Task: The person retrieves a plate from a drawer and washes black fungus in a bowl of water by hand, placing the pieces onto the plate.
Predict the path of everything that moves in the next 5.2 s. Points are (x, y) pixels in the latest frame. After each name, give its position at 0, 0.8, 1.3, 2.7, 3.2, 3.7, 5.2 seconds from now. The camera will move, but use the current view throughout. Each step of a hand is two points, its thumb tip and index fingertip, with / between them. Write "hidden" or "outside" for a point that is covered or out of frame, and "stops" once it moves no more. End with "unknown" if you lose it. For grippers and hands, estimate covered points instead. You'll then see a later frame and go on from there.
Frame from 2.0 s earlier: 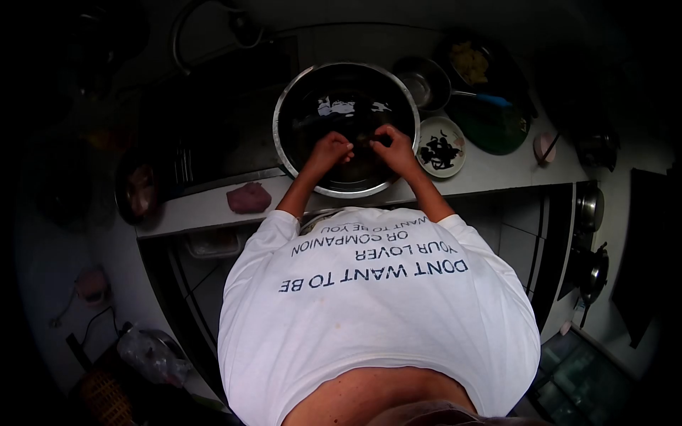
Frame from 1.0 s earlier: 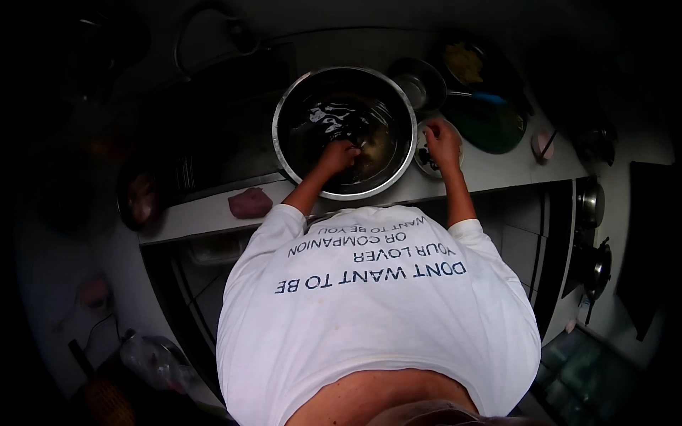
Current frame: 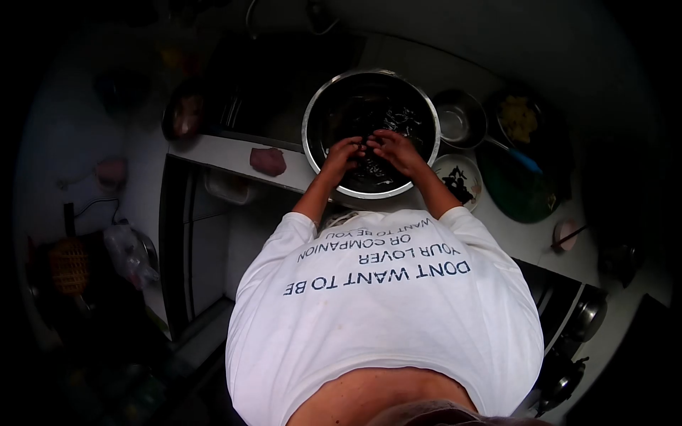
clump of black fungus: (365, 147) (352, 144) (343, 139) (352, 150) (341, 146) (343, 148) (357, 154)
left hand: (356, 146)/(361, 140) (346, 137)/(348, 147) (340, 141)/(340, 140) (330, 128)/(347, 134) (337, 142)/(337, 121) (337, 147)/(341, 122) (355, 142)/(358, 139)
right hand: (383, 142)/(377, 133) (362, 133)/(363, 129) (346, 140)/(348, 130) (358, 149)/(361, 147) (340, 148)/(345, 146) (347, 148)/(349, 149) (369, 153)/(369, 160)

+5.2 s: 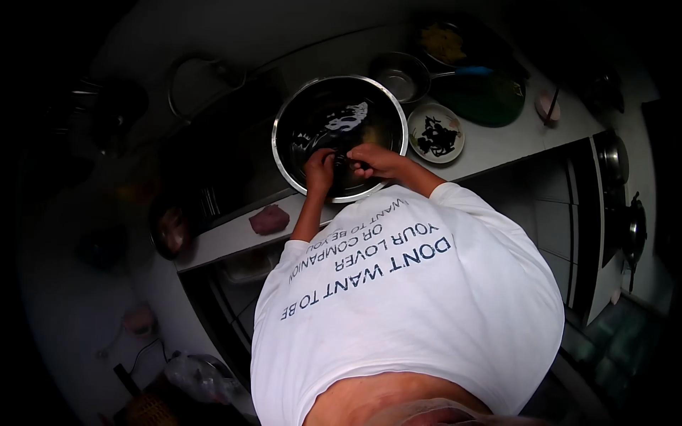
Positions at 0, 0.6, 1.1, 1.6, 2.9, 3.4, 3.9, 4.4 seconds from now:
clump of black fungus: (341, 161) (340, 150) (343, 151) (435, 127) hidden hidden hidden hidden
left hand: (332, 153)/(333, 148) (324, 147)/(332, 147) (319, 140)/(337, 136) (346, 169)/(341, 153) (313, 148)/(317, 149) (321, 150)/(326, 152) stops
right hand: (350, 153)/(354, 158) (344, 146)/(343, 145) (344, 156)/(339, 149) (437, 129)/(436, 121) (324, 144)/(325, 141) (331, 141)/(332, 140) (324, 148)/(326, 147) (330, 152)/(329, 152)

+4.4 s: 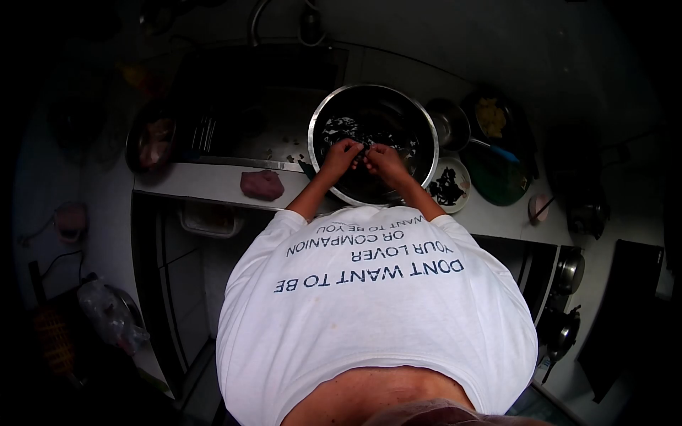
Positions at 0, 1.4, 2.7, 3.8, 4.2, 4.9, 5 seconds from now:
right hand: (368, 154)/(366, 154) (372, 162)/(373, 165) (374, 155)/(373, 153) (370, 152)/(369, 151) (382, 146)/(379, 147) (369, 159)/(369, 153) (371, 159)/(371, 155)

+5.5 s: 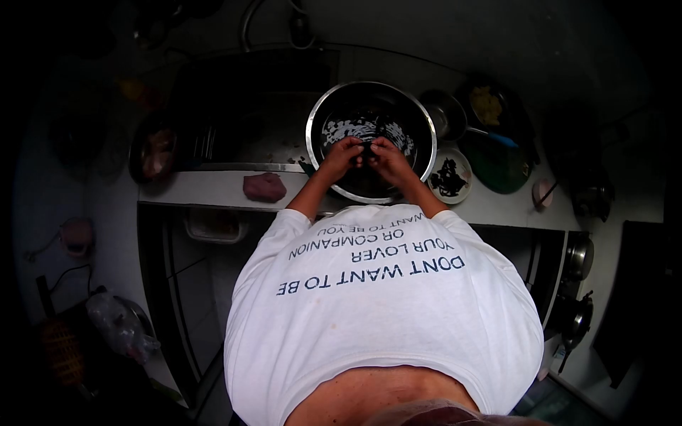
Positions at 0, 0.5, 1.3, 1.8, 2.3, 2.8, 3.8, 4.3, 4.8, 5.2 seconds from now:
clump of black fungus: (368, 151) (370, 144) (448, 156) hidden hidden hidden hidden hidden hidden hidden
clump of black fungus: hidden hidden hidden hidden hidden (369, 169) (385, 166) (379, 162) (370, 152) (373, 152)
left hand: (361, 147)/(361, 145) (352, 141)/(352, 140) (355, 149)/(359, 135) (360, 149)/(361, 139) (360, 155)/(360, 145) (360, 167)/(361, 164) (370, 165)/(372, 160) (378, 161)/(374, 157) (364, 148)/(363, 143) (361, 149)/(362, 144)
right hand: (374, 146)/(374, 144) (378, 134)/(376, 129) (448, 155)/(450, 149) (436, 147)/(437, 140) (380, 154)/(377, 145) (375, 172)/(373, 167) (398, 154)/(395, 151) (384, 162)/(382, 158) (379, 150)/(377, 151) (387, 148)/(385, 147)

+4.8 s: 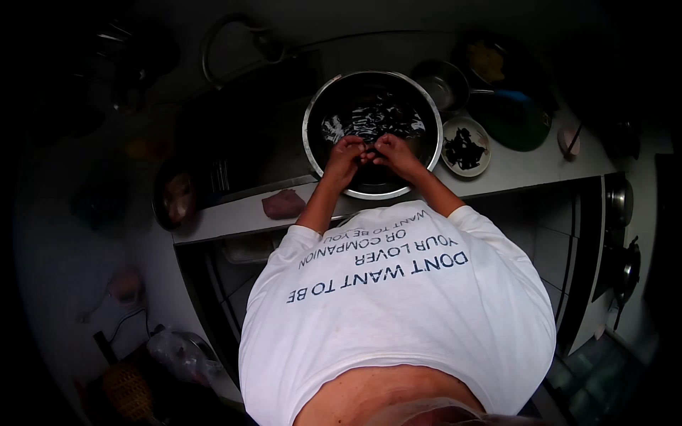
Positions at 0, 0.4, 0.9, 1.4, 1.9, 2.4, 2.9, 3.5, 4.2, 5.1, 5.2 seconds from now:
clump of black fungus: (370, 148) (373, 147) (363, 148) (370, 141) (370, 140) (381, 144) (383, 144) (364, 148) (460, 129) hidden hidden
left hand: (362, 146)/(360, 141) (360, 147)/(360, 142) (356, 140)/(359, 142) (333, 129)/(357, 129) (337, 130)/(360, 127) (356, 145)/(360, 131) (351, 141)/(355, 132) (349, 144)/(350, 128) (372, 156)/(371, 144) (372, 157)/(373, 156) (373, 155)/(372, 155)
right hand: (378, 143)/(377, 144) (385, 139)/(383, 138) (365, 147)/(367, 148) (374, 143)/(374, 138) (366, 143)/(364, 136) (381, 135)/(378, 135) (388, 145)/(379, 135) (363, 151)/(359, 148) (451, 126)/(453, 124) (390, 161)/(384, 155) (386, 161)/(382, 157)

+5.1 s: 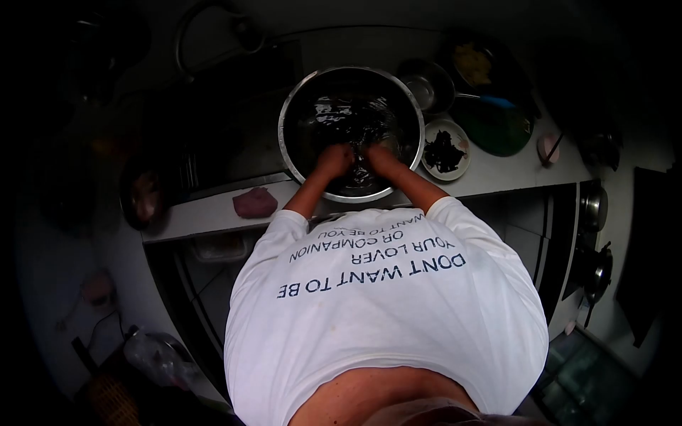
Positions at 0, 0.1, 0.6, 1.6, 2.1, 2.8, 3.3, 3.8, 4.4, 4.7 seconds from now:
clump of black fungus: (360, 158) (357, 155) (354, 146) (357, 146) (356, 150) (363, 142) stops
left hand: (350, 158)/(351, 156) (351, 156)/(350, 155) (342, 143)/(347, 140) (352, 147)/(352, 144) (351, 146)/(350, 147) (352, 145)/(357, 136) (354, 144)/(355, 146) (354, 151)/(357, 143) (355, 145)/(356, 142) (355, 144)/(356, 147)
right hand: (367, 162)/(362, 155) (363, 161)/(359, 158) (370, 143)/(361, 140) (358, 147)/(362, 148) (359, 147)/(357, 149) (373, 139)/(370, 138) (360, 145)/(358, 145) (365, 149)/(364, 145) (363, 143)/(362, 142) (362, 142)/(361, 142)

